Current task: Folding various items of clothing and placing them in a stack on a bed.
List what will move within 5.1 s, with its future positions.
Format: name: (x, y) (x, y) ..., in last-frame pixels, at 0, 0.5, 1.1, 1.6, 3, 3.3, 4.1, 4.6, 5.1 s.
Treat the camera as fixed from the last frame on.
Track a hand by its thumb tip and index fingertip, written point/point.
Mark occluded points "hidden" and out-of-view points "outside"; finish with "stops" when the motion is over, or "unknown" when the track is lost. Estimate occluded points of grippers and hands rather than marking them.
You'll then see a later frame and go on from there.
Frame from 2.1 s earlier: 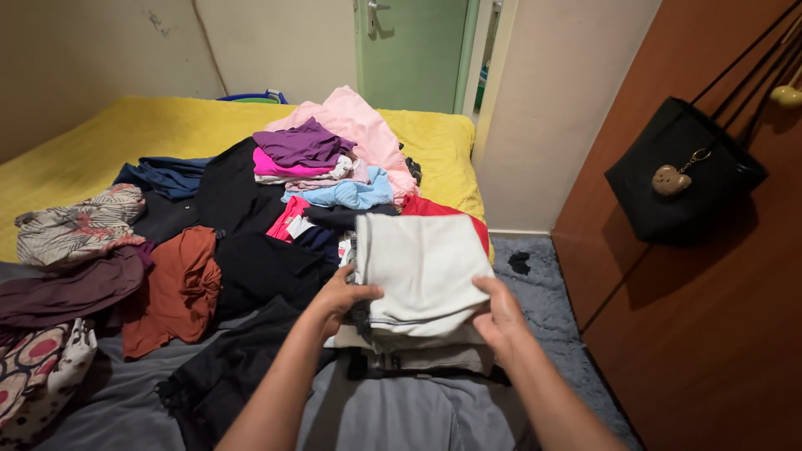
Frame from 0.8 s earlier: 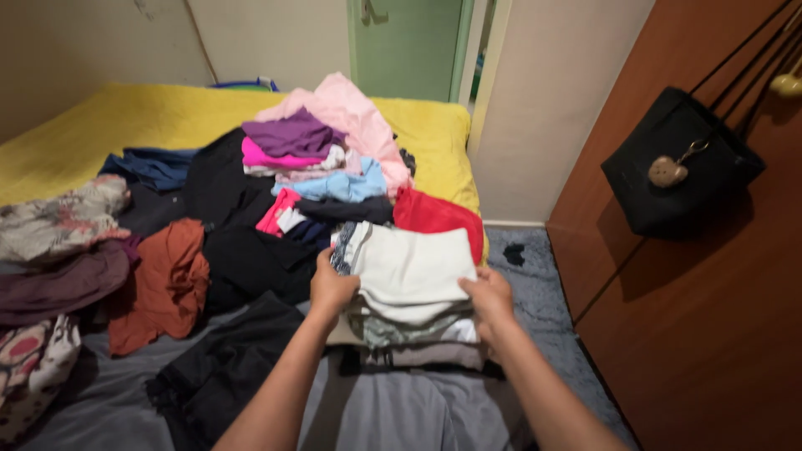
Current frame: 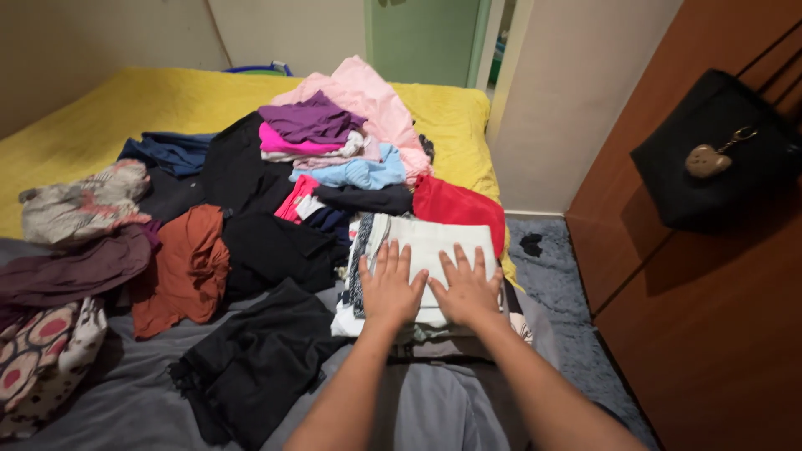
white garment with brown and black spots: (78, 343) (78, 343) (47, 351) (80, 316) (388, 262) (360, 245) (409, 231) (428, 260) (434, 255)
left hand: (425, 273)/(404, 245) (401, 278)/(376, 249) (98, 365)/(35, 365) (89, 336)/(78, 337) (299, 276)/(341, 254) (303, 233)/(342, 215) (355, 233)/(370, 225) (390, 262)/(366, 234) (395, 261)/(372, 232)
right hand: (429, 282)/(443, 253) (433, 281)/(455, 250) (353, 299)/(355, 259) (366, 296)/(370, 262) (464, 210)/(447, 207) (453, 201)/(452, 210) (451, 207)/(431, 208) (464, 246)/(463, 239) (472, 244)/(483, 220)

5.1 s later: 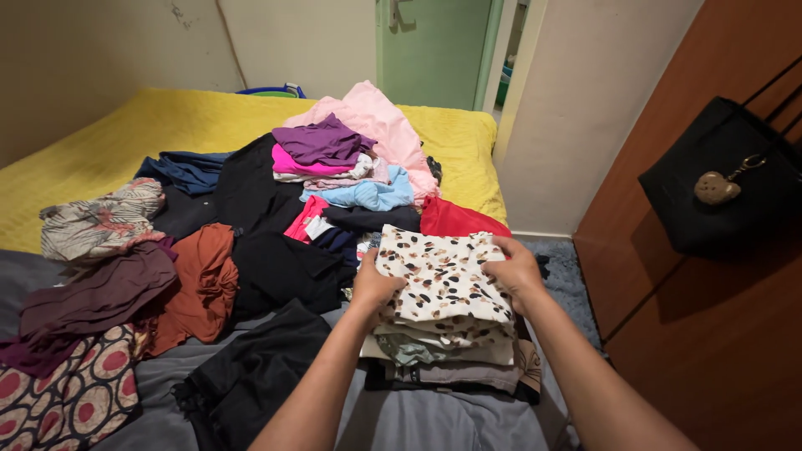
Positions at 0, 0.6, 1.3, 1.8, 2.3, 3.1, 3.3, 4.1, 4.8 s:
white garment with brown and black spots: (442, 278) (404, 245) (407, 250) (433, 275) (426, 279) stops
left hand: (402, 283)/(378, 252) (367, 244)/(367, 230) (365, 237)/(369, 233) (401, 276)/(377, 247) (411, 266)/(396, 234) (416, 277)/(401, 252) (416, 277)/(400, 252) (410, 267)/(392, 248) (422, 270)/(410, 257)
right hand: (482, 267)/(493, 241) (438, 236)/(437, 221) (445, 231)/(433, 229) (471, 260)/(473, 254) (456, 266)/(456, 242) (439, 284)/(461, 263) (438, 284)/(461, 262) (439, 279)/(459, 259) (423, 297)/(426, 267)

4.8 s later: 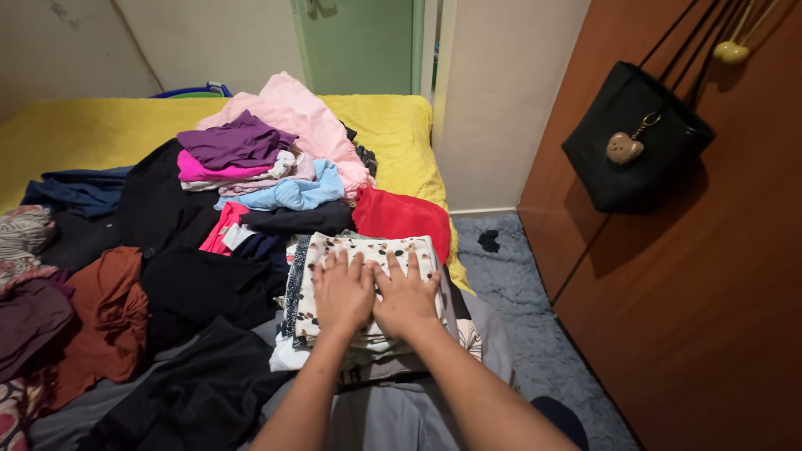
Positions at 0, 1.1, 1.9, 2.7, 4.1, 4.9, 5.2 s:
white garment with brown and black spots: (373, 278) (358, 286) (361, 288) (381, 275) (350, 318) stops
left hand: (370, 268)/(358, 256) (322, 276)/(279, 275) (308, 281)/(296, 301) (329, 268)/(318, 274) (370, 284)/(346, 262) (148, 318)/(152, 325) (118, 271)/(115, 278)
right hand: (372, 296)/(374, 264) (382, 286)/(417, 254) (400, 277)/(420, 276) (432, 270)/(446, 266) (389, 294)/(403, 264) (328, 282)/(339, 255) (322, 276)/(330, 252)

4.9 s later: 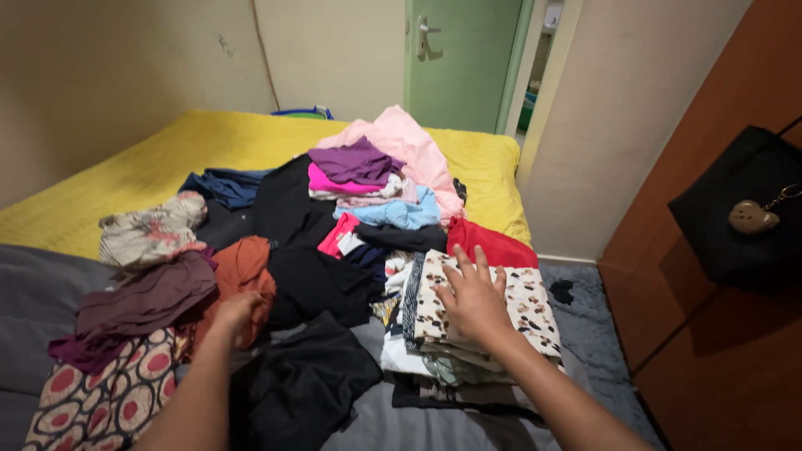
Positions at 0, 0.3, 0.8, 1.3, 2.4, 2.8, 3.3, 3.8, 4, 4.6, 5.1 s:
rust-orange garment: (238, 288) (246, 289) (361, 326) (397, 226) (435, 128) (440, 200) (456, 187) (442, 212) (469, 214) (449, 198) (418, 202)
left hand: (262, 294)/(263, 301) (254, 249)/(251, 255) (383, 189)/(410, 185) (351, 191)/(343, 169) (270, 11)/(279, 1) (356, 27)/(361, 33) outside (398, 2)/outside (394, 32)/(367, 16) (394, 33)/(414, 57) (382, 57)/(393, 64)
right hand: (434, 288)/(443, 266) (431, 281)/(437, 262) (392, 226)/(398, 187) (481, 76)/(477, 76) outside (540, 17)/(525, 24) outside (505, 40)/(471, 35) (488, 18)/(450, 29) outside (452, 49)/(449, 46)

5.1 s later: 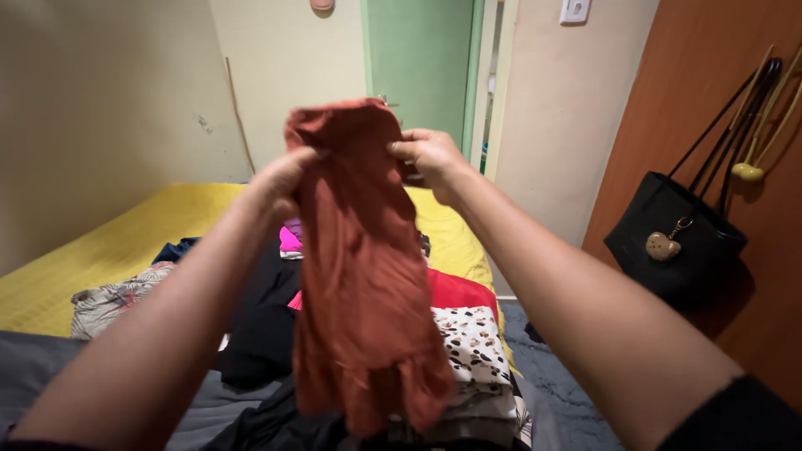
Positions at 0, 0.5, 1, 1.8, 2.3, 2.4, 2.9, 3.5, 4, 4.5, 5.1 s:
rust-orange garment: (366, 269) (405, 165) (446, 327) (437, 358) (427, 365) (427, 370) (425, 360) (426, 335) (422, 340) (440, 349) (447, 349)
left hand: (334, 153)/(347, 155) (400, 130)/(416, 124) (416, 282)/(444, 294) (404, 344)/(391, 340) (370, 390)/(370, 406) (388, 407)/(391, 415) (386, 374)/(391, 375) (415, 347)/(416, 347) (420, 342)/(407, 345) (408, 363)/(413, 372) (411, 292)/(390, 276)
right hand: (390, 144)/(388, 141) (482, 93)/(459, 99) (474, 258)/(475, 263) (472, 315)/(478, 315) (451, 332)/(467, 320) (449, 333)/(464, 313) (448, 323)/(458, 300) (452, 273)/(454, 258) (452, 319)/(476, 304) (481, 331)/(497, 315) (441, 296)/(455, 279)

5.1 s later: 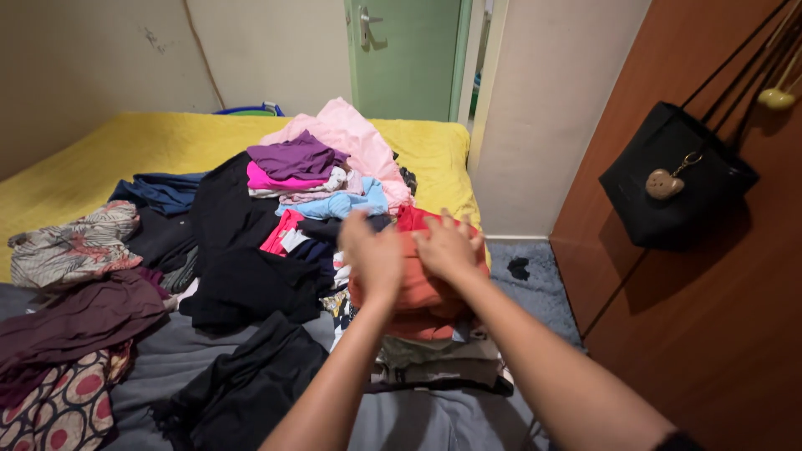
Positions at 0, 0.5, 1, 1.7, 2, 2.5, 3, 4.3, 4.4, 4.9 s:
left hand: (384, 233)/(360, 217) (417, 258)/(408, 251) (406, 265)/(400, 253) (415, 262)/(396, 249) (420, 233)/(410, 215) (415, 259)/(400, 250) (402, 265)/(383, 253) (104, 441)/(31, 424) (102, 428)/(40, 406) (78, 337)/(18, 352)
right hand: (416, 237)/(432, 219) (420, 284)/(421, 250) (411, 276)/(431, 251) (424, 266)/(434, 250) (426, 233)/(432, 227) (425, 263)/(433, 253) (427, 275)/(446, 257) (287, 431)/(272, 392) (285, 431)/(270, 392) (294, 428)/(272, 394)

